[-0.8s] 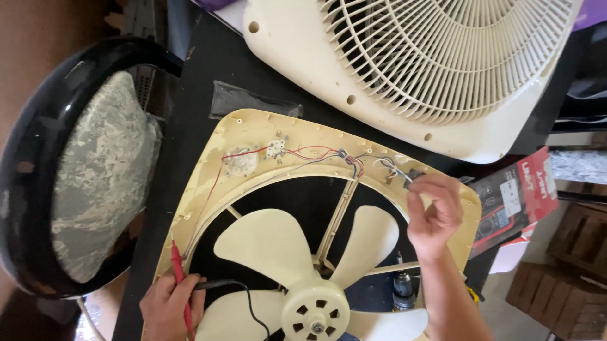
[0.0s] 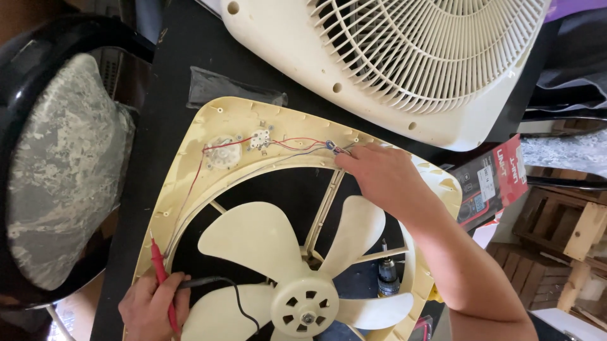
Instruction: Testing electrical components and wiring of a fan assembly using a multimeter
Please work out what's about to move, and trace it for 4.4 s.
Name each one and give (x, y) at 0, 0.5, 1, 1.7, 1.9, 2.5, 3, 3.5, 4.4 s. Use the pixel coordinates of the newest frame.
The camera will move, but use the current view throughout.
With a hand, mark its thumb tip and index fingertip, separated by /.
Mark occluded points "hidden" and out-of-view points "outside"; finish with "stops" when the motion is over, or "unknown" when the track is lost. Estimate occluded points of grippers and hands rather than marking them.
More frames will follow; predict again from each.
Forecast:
bundle of colored fan wires: (331, 147) (335, 150) (331, 144) (337, 155) (337, 155) (327, 169) (326, 170) (330, 150) (329, 152)
right hand: (371, 169)/(347, 168) (359, 161)/(350, 172) (347, 152)/(340, 143) (351, 155)/(344, 159) (351, 153)/(344, 160) (332, 172)/(339, 170) (330, 176)/(341, 159) (339, 156)/(342, 153) (402, 190)/(416, 161)

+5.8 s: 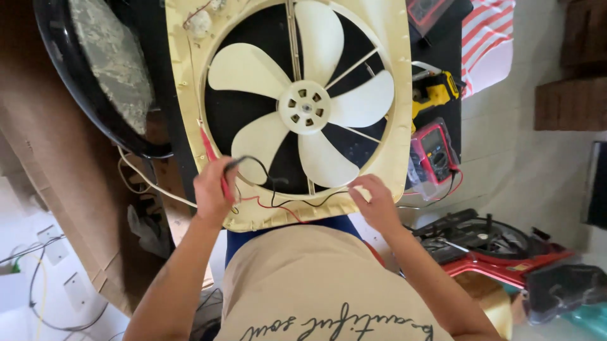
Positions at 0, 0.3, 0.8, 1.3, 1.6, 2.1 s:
red and black multimeter probes: (218, 166) (303, 200) (389, 207) (392, 194) (455, 199) outside
left hand: (238, 164)/(237, 162) (312, 211)/(316, 203) (392, 209)/(400, 198) (394, 219)/(389, 201) (399, 250)/(394, 220) (370, 232)/(361, 216)
right hand: (350, 189)/(349, 185) (357, 213)/(350, 191) (402, 232)/(400, 231) (398, 223)/(395, 228) (444, 218)/(442, 224) outside/(591, 232)

